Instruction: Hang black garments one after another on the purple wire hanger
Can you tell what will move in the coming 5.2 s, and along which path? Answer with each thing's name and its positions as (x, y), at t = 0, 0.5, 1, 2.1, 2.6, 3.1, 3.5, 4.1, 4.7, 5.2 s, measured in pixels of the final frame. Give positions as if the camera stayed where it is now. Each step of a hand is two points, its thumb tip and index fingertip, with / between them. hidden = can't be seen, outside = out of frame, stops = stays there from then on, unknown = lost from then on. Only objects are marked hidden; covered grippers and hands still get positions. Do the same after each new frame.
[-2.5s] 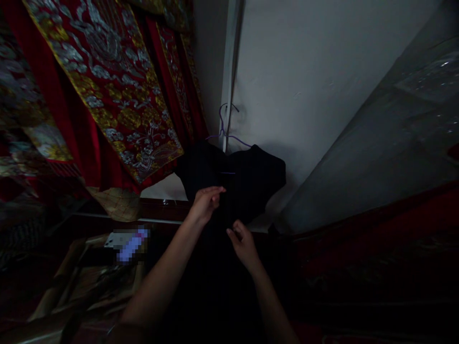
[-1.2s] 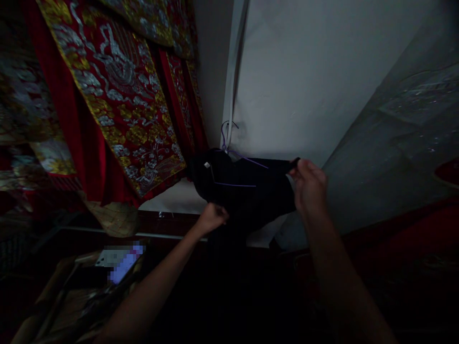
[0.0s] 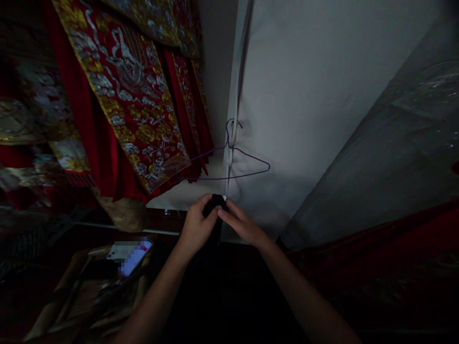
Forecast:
black short-sleeved dress: (212, 244) (229, 255) (222, 238) (234, 213) (235, 220) (237, 220) (234, 215) (206, 259) (221, 207) (221, 219)
purple wire hanger: (228, 158) (228, 158) (228, 158) (228, 158) (231, 148) (229, 149) (202, 152) (206, 197) (245, 145) (239, 155)
left hand: (221, 207)/(222, 203) (224, 239)/(225, 238) (196, 234)/(192, 241) (194, 155)/(195, 155) (202, 156)/(199, 158) (200, 160)/(203, 160) (196, 156)/(196, 158) (239, 169)/(256, 188) (188, 208)/(200, 210) (211, 242)/(211, 239)
right hand: (217, 211)/(211, 204) (236, 211)/(231, 207) (244, 179)/(241, 179) (286, 161)/(284, 169) unknown

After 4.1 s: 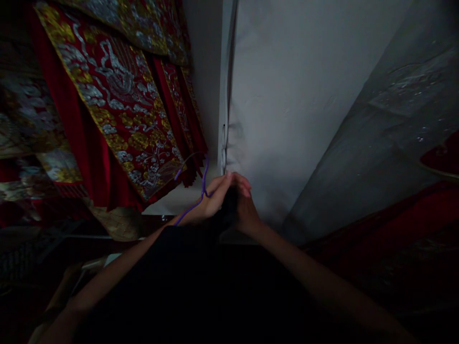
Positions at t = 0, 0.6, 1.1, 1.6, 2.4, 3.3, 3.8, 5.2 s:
black short-sleeved dress: (204, 263) (218, 210) (219, 221) (221, 229) (231, 227) (228, 226) (231, 221) (222, 217)
purple wire hanger: (202, 201) (237, 148) (232, 159) stops
left hand: (231, 172)/(249, 189) (184, 213)/(197, 214) (210, 246)/(209, 243) (211, 254)/(200, 242) (230, 258)/(236, 258) (230, 254)/(229, 259) (231, 250)/(236, 247) (163, 188)/(163, 193)

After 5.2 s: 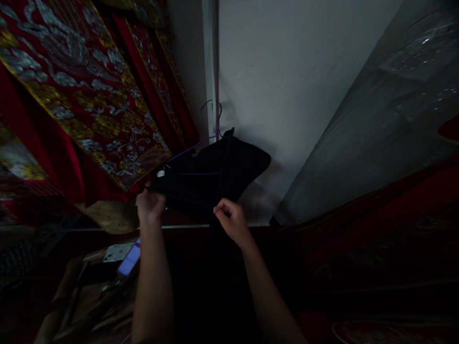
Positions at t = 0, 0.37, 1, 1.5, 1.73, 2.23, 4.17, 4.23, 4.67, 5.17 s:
black short-sleeved dress: (215, 205) (225, 210) (214, 258) (233, 244) (227, 231) (230, 242) (233, 214) (232, 214) (230, 222) (201, 229)
purple wire hanger: (216, 143) (216, 143) (216, 143) (216, 143) (216, 143) (216, 143) (220, 141) (220, 141) (209, 154) (163, 183)
left hand: (151, 179)/(151, 184) (168, 197)/(166, 213) (199, 204)/(203, 221) (220, 234)/(220, 239) (210, 231)/(209, 233) unknown
right hand: (216, 209)/(219, 215) (247, 206)/(245, 210) (215, 242)/(211, 220) (233, 190)/(228, 194) (230, 162)/(223, 158) (256, 172)/(252, 170) (284, 145)/(270, 154) (281, 146)/(270, 154) (268, 184)/(262, 183) (242, 181)/(241, 177)

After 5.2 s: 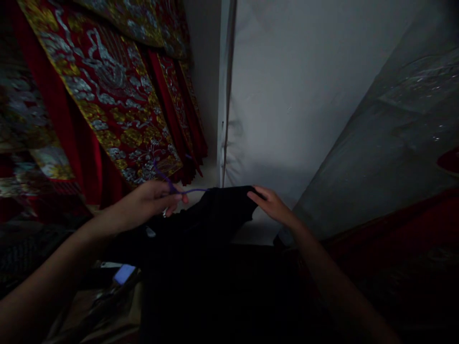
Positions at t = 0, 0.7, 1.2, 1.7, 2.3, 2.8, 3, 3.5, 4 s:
black short-sleeved dress: (204, 239) (226, 213) (232, 225) (221, 223) (225, 223) (229, 220) (227, 224) stops
purple wire hanger: (174, 191) (222, 157) stops
left hand: (187, 205)/(179, 215) (212, 196)/(218, 180) (224, 229)/(223, 231) (222, 239)/(219, 233) (223, 224)/(222, 227) (229, 173)/(224, 175) (223, 177)/(219, 181) (218, 178)/(216, 180) (221, 179)/(222, 183)
right hand: (246, 195)/(245, 191) (291, 162)/(284, 164) (287, 192)/(289, 188) (223, 242)/(224, 235) (227, 241)/(230, 243) (233, 235)/(234, 230) (235, 191)/(233, 175) (223, 178)/(223, 180) (224, 179)/(223, 181)

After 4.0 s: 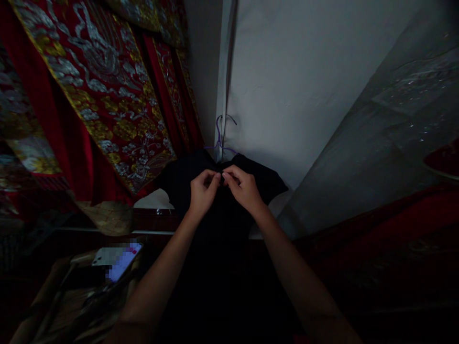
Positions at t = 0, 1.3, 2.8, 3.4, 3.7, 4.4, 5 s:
black short-sleeved dress: (222, 220) (224, 218) (216, 251) (212, 275) (217, 279) (220, 250) (213, 232)
left hand: (220, 175)/(221, 180) (222, 175)/(221, 182) (179, 188)/(179, 189) (216, 234)/(213, 239) (220, 256)/(225, 240) (189, 250)/(189, 241) (168, 206)/(172, 208)
right hand: (223, 175)/(221, 177) (224, 173)/(224, 178) (253, 219)/(252, 218) (214, 228)/(209, 237) (211, 247)/(210, 239) (240, 195)/(234, 185) (241, 181)/(245, 188)

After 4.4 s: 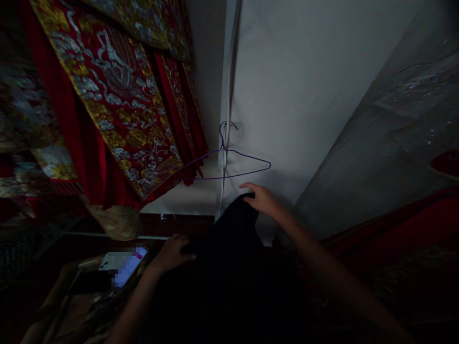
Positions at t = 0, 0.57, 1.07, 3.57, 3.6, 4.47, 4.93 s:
black short-sleeved dress: (226, 256) (218, 237) (231, 245) (220, 219) (223, 214) (210, 218) (225, 221)
purple wire hanger: (223, 160) (223, 160) (238, 165) (245, 155) (248, 153) (230, 154) (230, 154)
left hand: (194, 255)/(194, 246) (174, 210)/(178, 212) (198, 175)/(205, 169) unknown
right hand: (246, 200)/(239, 190) (246, 186)/(250, 193) (264, 194)/(260, 180) (258, 193)/(274, 175) (259, 190)/(276, 172) (218, 230)/(219, 243) (226, 238)/(230, 253)

